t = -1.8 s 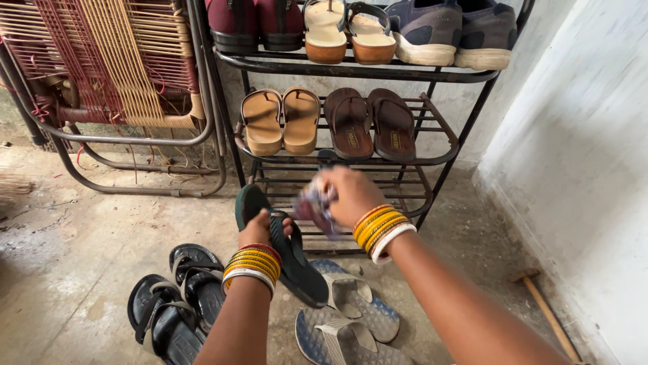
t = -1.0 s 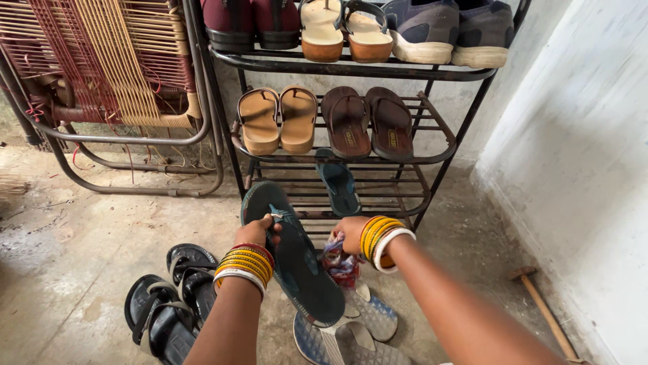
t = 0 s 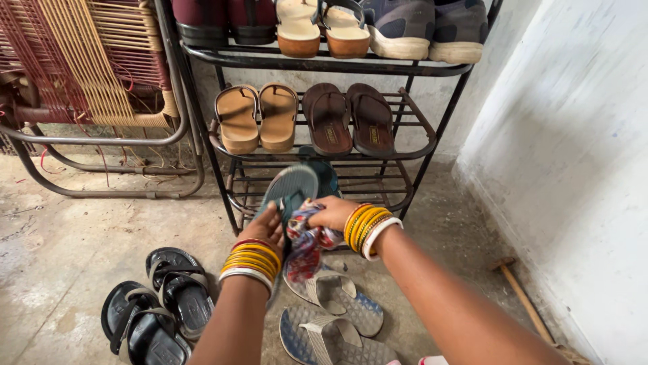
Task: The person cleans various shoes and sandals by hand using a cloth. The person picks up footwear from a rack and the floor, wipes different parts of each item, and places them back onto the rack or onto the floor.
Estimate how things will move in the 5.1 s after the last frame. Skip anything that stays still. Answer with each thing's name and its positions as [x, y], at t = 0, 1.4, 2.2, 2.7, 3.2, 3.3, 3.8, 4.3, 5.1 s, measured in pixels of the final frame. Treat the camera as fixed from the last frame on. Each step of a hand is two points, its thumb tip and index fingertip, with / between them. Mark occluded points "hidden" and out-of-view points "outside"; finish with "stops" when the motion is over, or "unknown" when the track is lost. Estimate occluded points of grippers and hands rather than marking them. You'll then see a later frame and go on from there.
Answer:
dark teal flip-flop: [281, 218] [254, 209] [260, 190] [274, 206] [269, 181] [271, 177] [260, 175] [252, 175] [242, 148]
red and blue patterned cloth: [307, 241] [262, 169] [311, 101] [266, 64] [245, 64] [220, 49] [183, 76] [170, 42] [284, 117]
left hand: [268, 201]/[275, 209] [269, 239]/[276, 237] [247, 186]/[254, 186] [218, 193]/[245, 180] [208, 167]/[262, 179] [209, 162]/[264, 173] [200, 160]/[252, 175] [197, 152]/[244, 171] [216, 144]/[237, 145]
right hand: [308, 221]/[302, 217] [301, 193]/[283, 177] [335, 119]/[321, 97] [292, 91]/[277, 73] [271, 83]/[247, 58] [270, 108]/[253, 87] [257, 118]/[228, 99] [252, 92]/[216, 74] [317, 108]/[284, 104]

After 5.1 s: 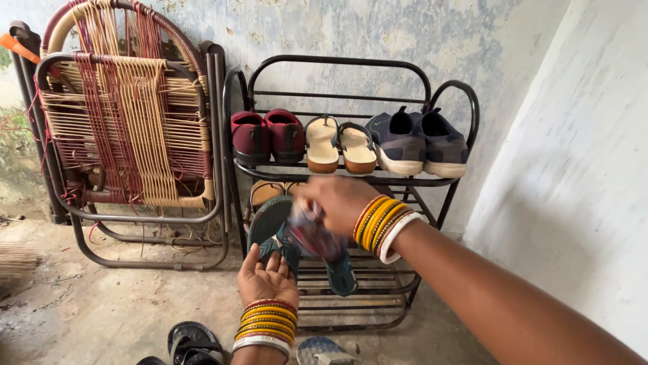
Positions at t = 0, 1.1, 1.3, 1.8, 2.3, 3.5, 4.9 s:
dark teal flip-flop: [273, 245] [277, 251] [277, 250] [279, 252] [261, 276] [256, 271] [270, 261]
red and blue patterned cloth: [312, 231] [305, 227] [361, 282] [333, 262] [280, 214] [322, 258] [312, 280]
left hand: [255, 245]/[268, 241] [255, 252]/[267, 239] [256, 254]/[272, 238] [254, 255]/[270, 250] [283, 254]/[289, 247] [303, 284]/[299, 283] [235, 267]/[265, 265]
right hand: [337, 226]/[312, 221] [328, 226]/[304, 209] [352, 247]/[326, 240] [346, 246]/[320, 243] [302, 217]/[284, 197] [349, 254]/[321, 247] [322, 261]/[295, 256]

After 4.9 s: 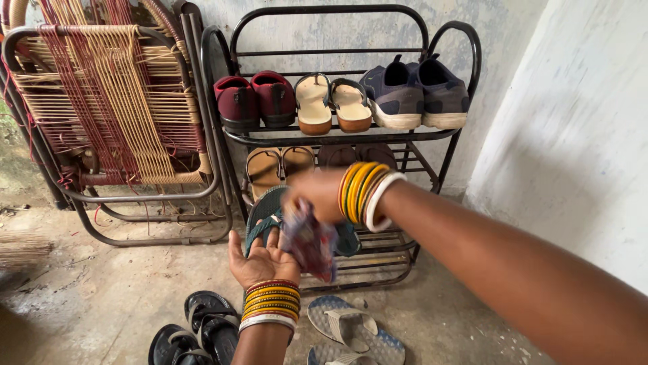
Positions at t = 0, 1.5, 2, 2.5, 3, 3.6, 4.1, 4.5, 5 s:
dark teal flip-flop: [267, 225] [268, 232] [272, 234] [274, 230] [286, 217] [306, 268] [300, 273] [299, 275] [277, 260]
red and blue patterned cloth: [309, 240] [286, 191] [280, 173] [289, 169] [313, 257] [330, 247] [339, 252] [348, 265] [323, 276]
left hand: [231, 232]/[264, 230] [228, 235]/[259, 229] [232, 237]/[263, 229] [230, 237]/[265, 225] [258, 230]/[282, 225] [296, 237]/[290, 233] [280, 237]/[279, 234] [275, 235]/[280, 234] [223, 230]/[270, 235]
right hand: [317, 221]/[290, 217] [306, 188]/[283, 174] [305, 185]/[283, 168] [306, 183]/[292, 165] [306, 238]/[302, 235] [318, 223]/[315, 220] [346, 229]/[323, 226] [355, 243]/[328, 245] [332, 256]/[306, 258]

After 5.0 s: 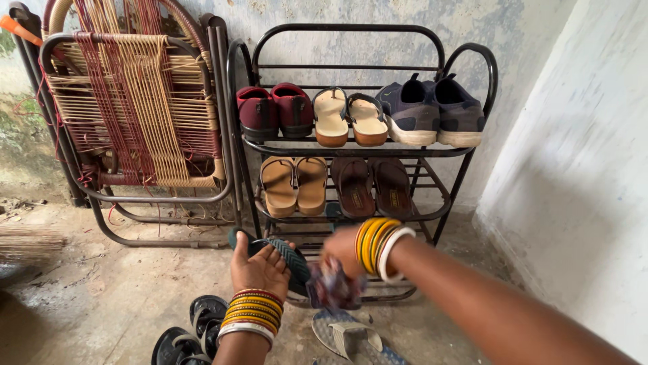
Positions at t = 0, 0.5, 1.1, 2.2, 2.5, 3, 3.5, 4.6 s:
dark teal flip-flop: [289, 266] [296, 270] [296, 269] [301, 294] [308, 280] [278, 261] [249, 285] [275, 263]
red and blue patterned cloth: [334, 284] [342, 275] [314, 227] [331, 269] [332, 257] [332, 273] [331, 254] [281, 353]
left hand: [238, 233]/[282, 241] [250, 232]/[289, 237] [269, 241]/[278, 238] [289, 247]/[294, 252] [281, 244]/[280, 250] [274, 243]/[277, 248] [268, 259]/[264, 259] [244, 260]/[254, 260]
right hand: [344, 264]/[318, 266] [356, 254]/[330, 252] [331, 234]/[312, 219] [335, 259]/[325, 255] [330, 254]/[324, 249] [334, 255]/[327, 250] [345, 251]/[335, 244] [291, 292]/[298, 272]

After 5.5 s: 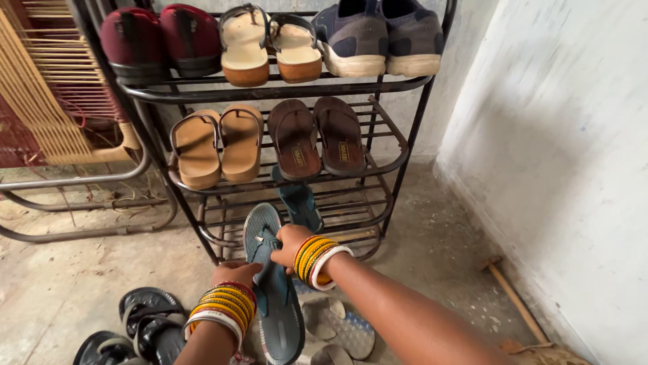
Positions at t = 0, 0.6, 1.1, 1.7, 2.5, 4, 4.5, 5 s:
dark teal flip-flop: [273, 284] [274, 241] [264, 221] [261, 201] [235, 207] [224, 200] stops
dark teal flip-flop: [299, 203] [299, 203] [299, 203] [290, 194] [267, 201] [259, 193] stops
black sandal with grey straps: [157, 324] [157, 324] [157, 324] [157, 324] [157, 324] [157, 324] [183, 309] [186, 308]
left hand: [259, 264]/[249, 269] [255, 253]/[250, 254] [257, 242]/[251, 237] [262, 232]/[244, 221] [241, 230]/[222, 205] [171, 286]/[172, 283] [130, 295]/[163, 299] [125, 304]/[165, 301]
right hand: [276, 253]/[281, 239] [282, 221]/[287, 210] [290, 226]/[291, 215] [298, 215]/[300, 200] [280, 209]/[279, 193] [173, 281]/[178, 276] [188, 308]/[194, 280] [208, 299]/[207, 282]

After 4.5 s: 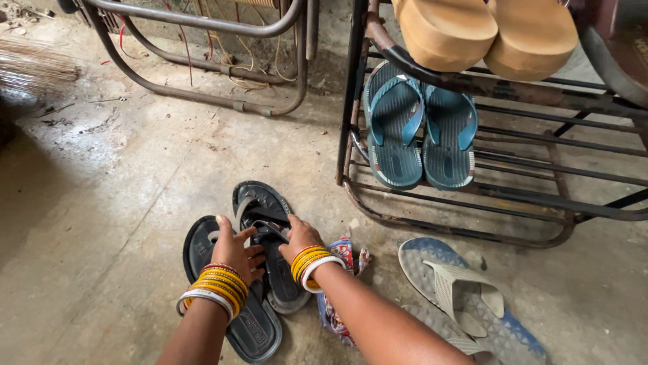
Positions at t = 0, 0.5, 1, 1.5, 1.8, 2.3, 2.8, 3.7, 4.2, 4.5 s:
red and blue patterned cloth: [340, 289] [340, 289] [340, 289] [340, 289] [340, 289] [343, 290] [409, 279] [546, 305] [546, 329] [545, 202]
black sandal with grey straps: [270, 245] [272, 244] [260, 228] [244, 222] [247, 221] [262, 223] [333, 307] [448, 290] [460, 312] [511, 340]
left hand: [222, 215]/[254, 228] [216, 225]/[257, 234] [225, 217]/[261, 221] [176, 215]/[222, 190] [171, 204]/[220, 169] [187, 203]/[227, 170] [259, 234]/[299, 204] [305, 202]/[347, 178] [300, 209]/[347, 170] [311, 204]/[372, 156]
right hand: [280, 251]/[291, 217] [303, 246]/[304, 224] [290, 228]/[287, 219] [288, 250]/[282, 235] [287, 245]/[279, 232] [335, 321]/[329, 278] [416, 258]/[408, 255] [542, 243]/[506, 223] [565, 241]/[534, 215] [582, 249]/[544, 219]

